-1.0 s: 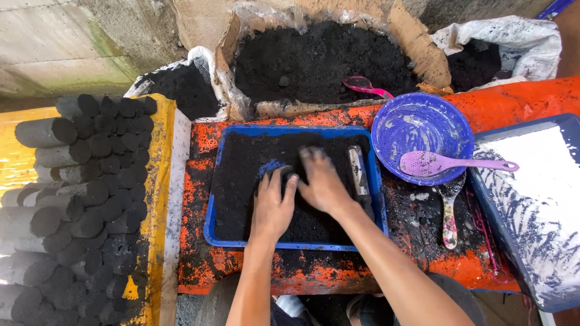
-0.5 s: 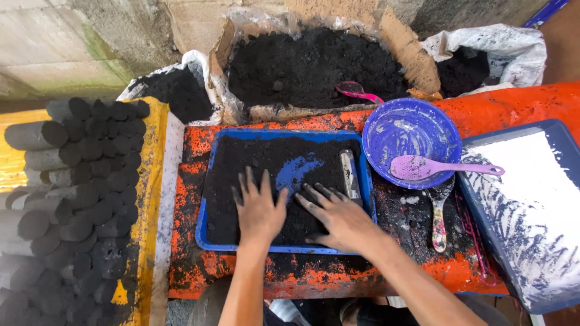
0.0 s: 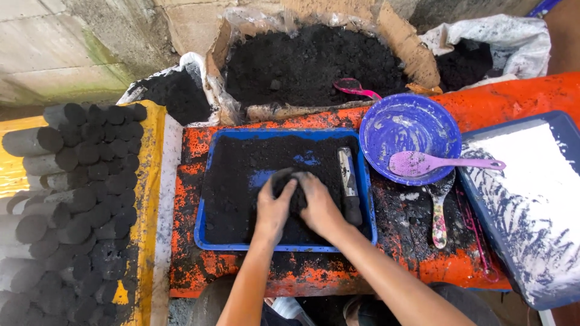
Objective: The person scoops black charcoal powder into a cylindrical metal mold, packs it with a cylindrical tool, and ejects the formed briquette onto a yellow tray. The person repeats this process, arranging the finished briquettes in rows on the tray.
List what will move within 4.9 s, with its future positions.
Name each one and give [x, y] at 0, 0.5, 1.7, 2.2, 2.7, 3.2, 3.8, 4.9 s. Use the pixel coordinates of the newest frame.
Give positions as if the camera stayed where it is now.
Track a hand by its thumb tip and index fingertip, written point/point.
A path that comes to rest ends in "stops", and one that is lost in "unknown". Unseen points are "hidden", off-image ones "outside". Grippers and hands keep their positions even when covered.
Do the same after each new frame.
clump of black charcoal powder: hidden hidden hidden [298, 187] [305, 173] [309, 182] [314, 181] [330, 160]
left hand: [295, 181]/[290, 170] [299, 175]/[280, 158] [285, 173]/[270, 163] [283, 171]/[266, 156] [280, 173]/[268, 155] [285, 171]/[275, 153] [288, 174]/[278, 156] [350, 226]/[320, 165]
right hand: [303, 209]/[298, 174] [305, 192]/[305, 171] [294, 238]/[288, 184] [290, 198]/[288, 183] [299, 150]/[295, 168] [305, 167]/[309, 191] [307, 191]/[307, 184] [318, 159]/[320, 153]

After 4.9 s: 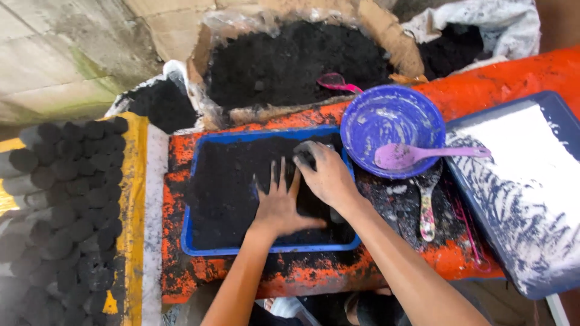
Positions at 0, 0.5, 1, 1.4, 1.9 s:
clump of black charcoal powder: [306, 158] [320, 157] [317, 156] [312, 160] [314, 160]
left hand: [331, 224]/[301, 164] [292, 174]/[288, 179] [289, 173]/[248, 154] [305, 188]/[295, 163] [286, 177]/[276, 199]
right hand: [293, 159]/[297, 152] [310, 154]/[307, 151] [308, 156]/[306, 149] stops

